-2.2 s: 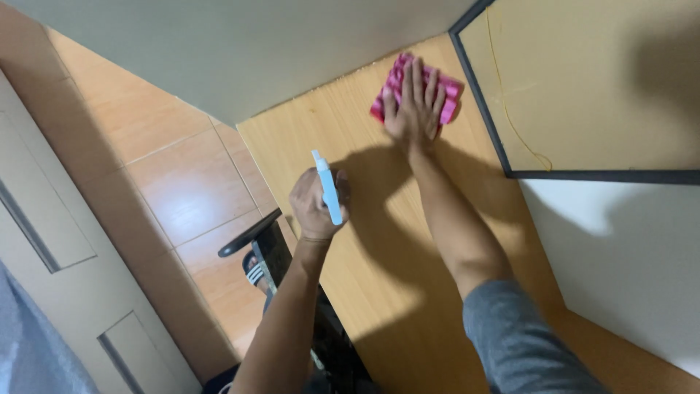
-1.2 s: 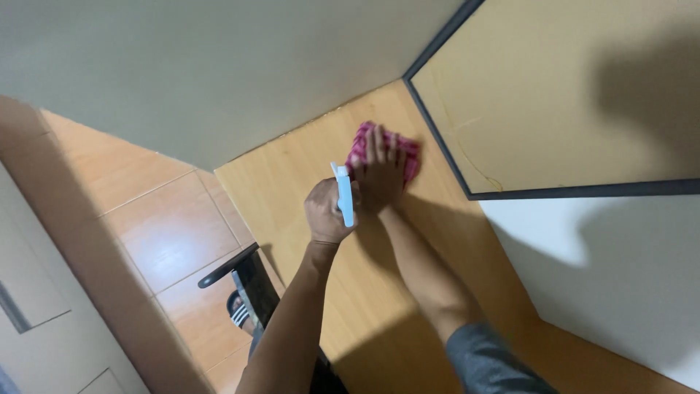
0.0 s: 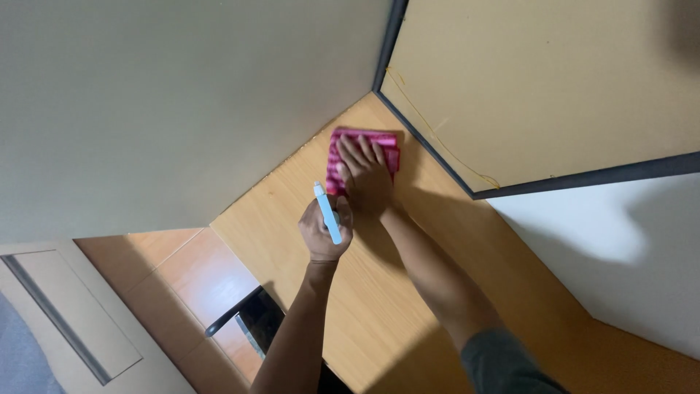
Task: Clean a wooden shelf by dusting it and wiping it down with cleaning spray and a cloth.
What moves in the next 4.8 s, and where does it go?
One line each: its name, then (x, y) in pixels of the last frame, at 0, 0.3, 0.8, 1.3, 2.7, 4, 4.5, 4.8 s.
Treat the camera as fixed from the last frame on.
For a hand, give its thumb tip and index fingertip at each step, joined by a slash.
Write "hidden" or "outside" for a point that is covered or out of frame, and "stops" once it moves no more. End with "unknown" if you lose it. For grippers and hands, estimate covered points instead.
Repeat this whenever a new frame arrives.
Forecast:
pink striped cloth: (363, 160) (380, 138) (382, 158) (394, 179) (274, 262) stops
light blue spray bottle: (330, 217) (333, 214) (329, 222) (320, 245) (284, 269) (278, 302) stops
marble-patterned chair with black metal frame: (269, 328) (269, 328) (269, 328) (269, 328) (269, 328) outside outside outside
left hand: (342, 200)/(336, 211) (343, 201)/(341, 201) (340, 207)/(334, 213) (330, 238)/(327, 229) (309, 270)/(267, 249) outside (247, 393)/(232, 388) (239, 382)/(230, 387)
right hand: (343, 165)/(339, 143) (361, 141)/(364, 116) (354, 163)/(366, 133) (364, 176)/(381, 147) (345, 289)/(344, 279) outside outside outside

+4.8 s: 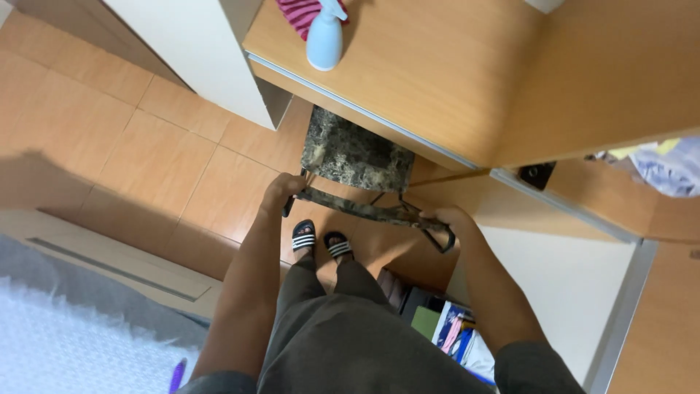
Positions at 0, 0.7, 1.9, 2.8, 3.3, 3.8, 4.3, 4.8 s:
marble-patterned chair with black metal frame: (355, 164) (299, 200) (149, 209) (30, 114) outside outside outside outside
left hand: (306, 183)/(300, 192) (236, 230)/(231, 251) (147, 285)/(158, 300) (76, 188)/(63, 200) outside outside (18, 156)/(6, 165) (18, 166)/outside
right hand: (420, 211)/(421, 217) (384, 232)/(380, 238) (269, 177)/(273, 178) (146, 90)/(145, 78) (75, 46)/(73, 35) (68, 41)/(67, 30) (79, 49)/(78, 40) (100, 73)/(96, 61)

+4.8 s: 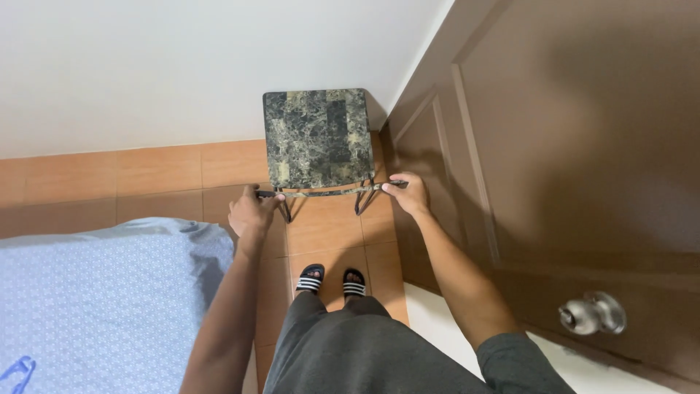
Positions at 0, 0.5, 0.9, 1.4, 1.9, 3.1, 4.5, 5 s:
pink striped cloth: (569, 326) (569, 326) (569, 326) (569, 326) (569, 326) (602, 347) (667, 343) outside
marble-patterned chair with black metal frame: (319, 147) (325, 142) (432, 199) stops
left hand: (284, 198)/(256, 189) (358, 187)/(354, 176) (433, 237)/(437, 224) (488, 382)/(495, 372) outside/(561, 386) outside outside/(627, 388) outside/(633, 381)
right hand: (384, 188)/(390, 179) (405, 190)/(411, 184) (464, 264)/(470, 260) outside outside (589, 356)/(601, 338) (657, 339)/(685, 328) outside/(686, 386)

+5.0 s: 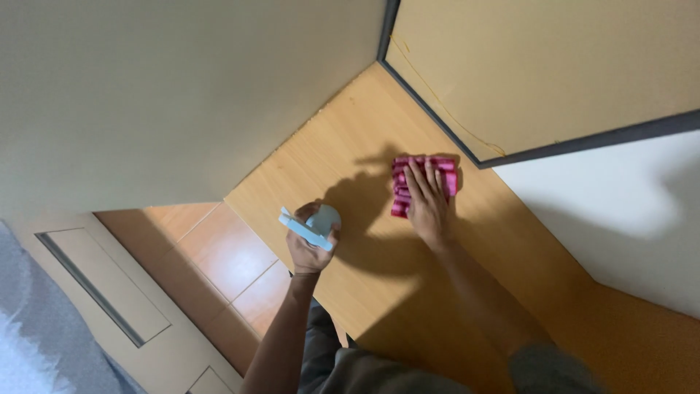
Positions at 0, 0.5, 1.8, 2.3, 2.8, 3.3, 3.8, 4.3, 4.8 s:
pink striped cloth: (423, 186) (370, 109) (361, 119) (419, 181) (437, 218) (431, 266) (409, 210) (432, 194) (410, 230)
light blue spray bottle: (315, 224) (326, 219) (326, 227) (331, 279) (334, 289) (338, 289) (341, 286) (339, 274) (340, 280)
left hand: (335, 223)/(316, 205) (345, 224)/(325, 206) (346, 231)/(326, 212) (343, 258)/(322, 239) (352, 262)/(328, 243) (351, 262)/(329, 245) (351, 261)/(329, 244) stops
right hand: (414, 194)/(408, 169) (348, 120)/(357, 88) (337, 131)/(355, 102) (388, 183)/(398, 155) (408, 217)/(409, 193) (402, 264)/(402, 239) (378, 211)/(385, 185) (399, 194)/(410, 169) (379, 231)/(383, 204)

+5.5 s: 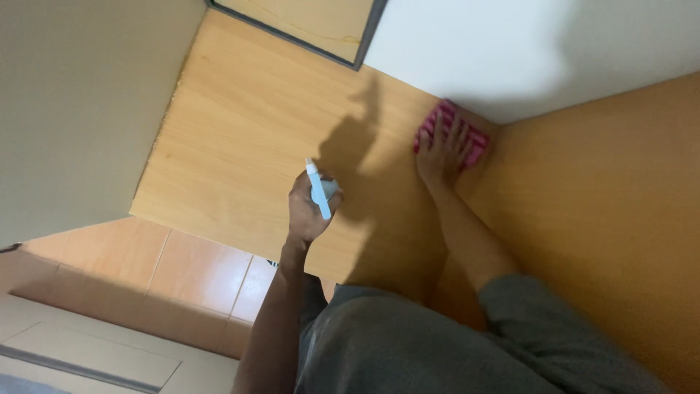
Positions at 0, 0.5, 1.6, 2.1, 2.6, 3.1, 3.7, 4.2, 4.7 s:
pink striped cloth: (451, 137) (406, 155) (425, 190) (424, 188) (424, 186) (422, 188) (422, 187) (417, 190) (356, 182)
light blue spray bottle: (323, 190) (323, 188) (401, 190) (398, 202) (399, 216) (382, 238) (355, 266) (359, 257) (301, 294)
left hand: (336, 191)/(323, 173) (341, 199)/(336, 178) (447, 144)/(429, 153) (439, 144)/(422, 157) (451, 167)/(432, 173) (423, 196)/(410, 197) (386, 224)/(374, 218) (387, 220)/(377, 213) (306, 256)/(299, 245)
right hand: (423, 133)/(440, 112) (376, 161)/(387, 136) (395, 196)/(406, 167) (393, 199)/(401, 166) (394, 197)/(401, 170) (391, 202)/(403, 174) (395, 195)/(411, 166) (393, 193)/(409, 166) (328, 196)/(340, 164)

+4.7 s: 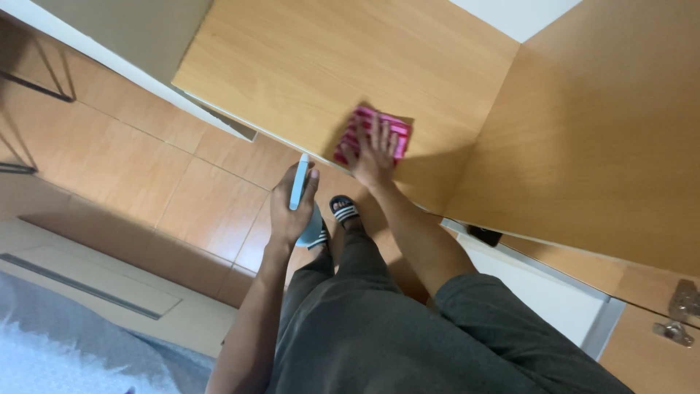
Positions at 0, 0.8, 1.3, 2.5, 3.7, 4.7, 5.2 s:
pink striped cloth: (374, 137) (322, 123) (414, 81) (373, 84) (334, 82) (259, 87) (274, 14)
light blue spray bottle: (305, 210) (285, 197) (289, 191) (295, 177) (259, 186) (249, 188) (253, 180)
left hand: (317, 173)/(312, 166) (289, 163)/(284, 155) (288, 156)/(286, 149) (291, 142)/(288, 134) (248, 151)/(245, 147) (231, 154)/(227, 152) (228, 148)/(225, 149)
right hand: (345, 144)/(363, 116) (292, 144)/(296, 110) (379, 84)/(399, 58) (345, 102)/(349, 71) (308, 97)/(317, 67) (243, 113)/(230, 83) (248, 17)/outside

